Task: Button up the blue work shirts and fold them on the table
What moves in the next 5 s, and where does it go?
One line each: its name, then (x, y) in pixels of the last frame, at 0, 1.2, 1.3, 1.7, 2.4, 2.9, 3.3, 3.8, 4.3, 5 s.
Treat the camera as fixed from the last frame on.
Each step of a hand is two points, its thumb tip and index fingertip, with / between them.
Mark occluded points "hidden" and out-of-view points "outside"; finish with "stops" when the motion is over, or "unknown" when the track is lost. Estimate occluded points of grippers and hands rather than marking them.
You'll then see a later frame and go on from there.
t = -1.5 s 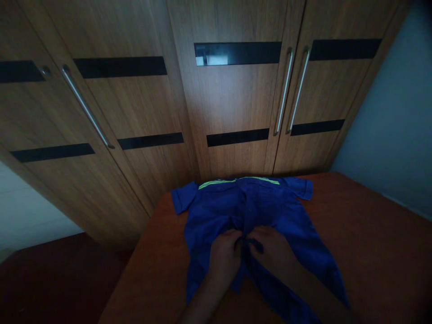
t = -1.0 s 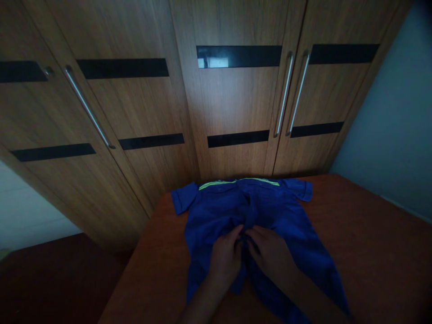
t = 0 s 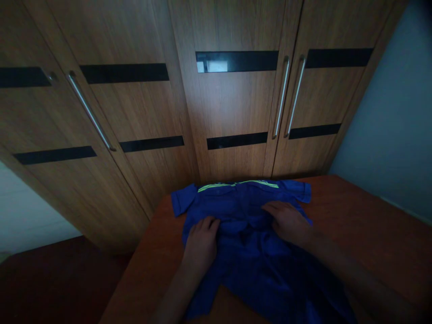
blue work shirt with reflective stripe: (248, 236) (246, 238) (247, 237) (247, 235) (246, 243) (245, 243) (244, 243) (243, 243) (243, 243) (243, 247)
left hand: (211, 236)/(222, 222) (238, 223)/(245, 226) (239, 224)/(247, 227) (212, 205)/(218, 200) (232, 245)/(239, 231) (237, 224)/(244, 219) (235, 223)/(243, 219) (234, 225)/(245, 221) (235, 226)/(244, 224) (206, 229)/(211, 231)
right hand: (276, 219)/(262, 212) (251, 217)/(244, 217) (250, 217)/(243, 216) (279, 195)/(271, 190) (255, 235)/(249, 227) (250, 220)/(246, 218) (249, 218)/(245, 216) (244, 227)/(239, 225) (246, 221)/(242, 219) (280, 222)/(274, 221)

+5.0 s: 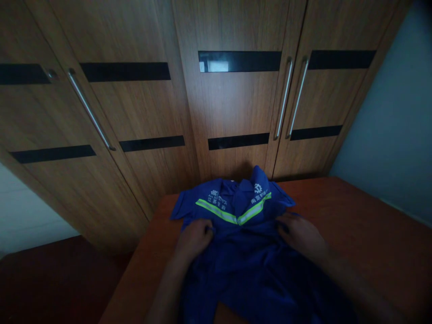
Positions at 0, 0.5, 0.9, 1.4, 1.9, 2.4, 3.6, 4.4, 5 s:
blue work shirt with reflective stripe: (244, 249) (245, 249) (243, 248) (244, 249) (243, 249) (244, 249) (244, 248) (255, 240) (251, 239)
left hand: (208, 230)/(213, 233) (237, 232)/(242, 225) (236, 226)/(239, 222) (234, 225)/(237, 226) (234, 225)/(236, 224) (231, 229)/(236, 225) (154, 207)/(153, 202) (204, 213)/(204, 212) (257, 233)/(240, 202)
right hand: (283, 225)/(276, 223) (246, 230)/(243, 229) (243, 221)/(242, 219) (242, 220)/(242, 223) (243, 221)/(242, 220) (243, 229)/(242, 231) (317, 181)/(311, 180) (286, 205)/(286, 205) (239, 200)/(238, 204)

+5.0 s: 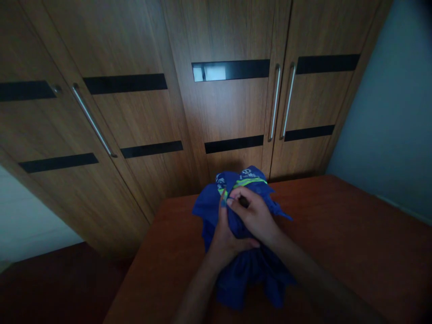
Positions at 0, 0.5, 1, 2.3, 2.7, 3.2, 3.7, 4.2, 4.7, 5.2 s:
blue work shirt with reflective stripe: (243, 236) (260, 255) (264, 255) hidden (154, 231) (158, 225) (161, 226) stops
left hand: (249, 231)/(234, 202) (228, 222)/(231, 218) (232, 238)/(229, 216) unknown
right hand: (231, 200)/(231, 204) (254, 220)/(248, 209) (294, 223)/(295, 224) (250, 224)/(246, 210) (254, 238)/(249, 222) (240, 252)/(235, 228) (241, 254)/(235, 229) (233, 238)/(231, 232) (246, 209)/(240, 213) (247, 220)/(242, 215)

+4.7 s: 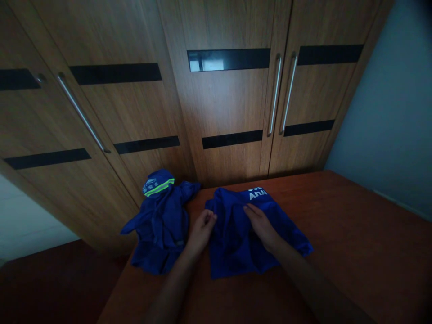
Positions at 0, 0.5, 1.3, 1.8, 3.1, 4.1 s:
blue work shirt with reflective stripe: (250, 232) (248, 234) (241, 227) (259, 232) (259, 224) (258, 229)
left hand: (216, 215)/(214, 221) (221, 223)/(221, 215) (196, 217)/(195, 207) (193, 221)/(189, 204) (206, 197)/(206, 188) (211, 215)/(206, 211)
right hand: (244, 206)/(237, 210) (245, 216)/(240, 212) (274, 196)/(269, 194) (332, 209)/(320, 202) (280, 200)/(274, 189) (301, 209)/(305, 204)

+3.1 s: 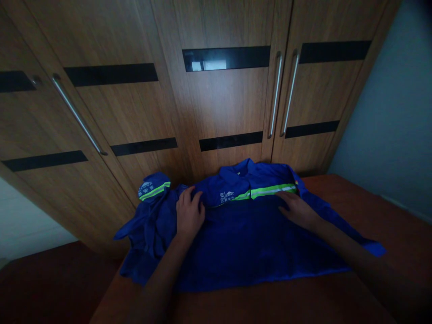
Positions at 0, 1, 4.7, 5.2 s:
blue work shirt with reflective stripe: (257, 232) (256, 236) (260, 254) (263, 251)
left hand: (201, 202)/(202, 192) (207, 221)/(203, 216) (214, 225)/(218, 222) (252, 234)/(251, 227)
right hand: (280, 206)/(274, 194) (302, 216)/(307, 210) (265, 230)/(266, 233) (271, 198)/(271, 195)

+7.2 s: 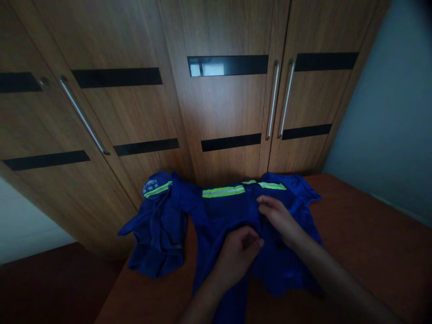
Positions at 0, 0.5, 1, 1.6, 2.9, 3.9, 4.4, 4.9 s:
left hand: (264, 242)/(261, 247) (263, 265)/(261, 271) (250, 224)/(253, 240) (253, 233)/(250, 247) (247, 221)/(247, 228) (240, 220)/(238, 225) (235, 224)/(235, 227) (236, 231)/(237, 233)
right hand: (259, 210)/(258, 210) (256, 217)/(258, 221) (246, 215)/(252, 220) (246, 216)/(251, 219) (266, 238)/(260, 231) (257, 255)/(248, 226) (247, 250)/(247, 242) (252, 259)/(244, 253)

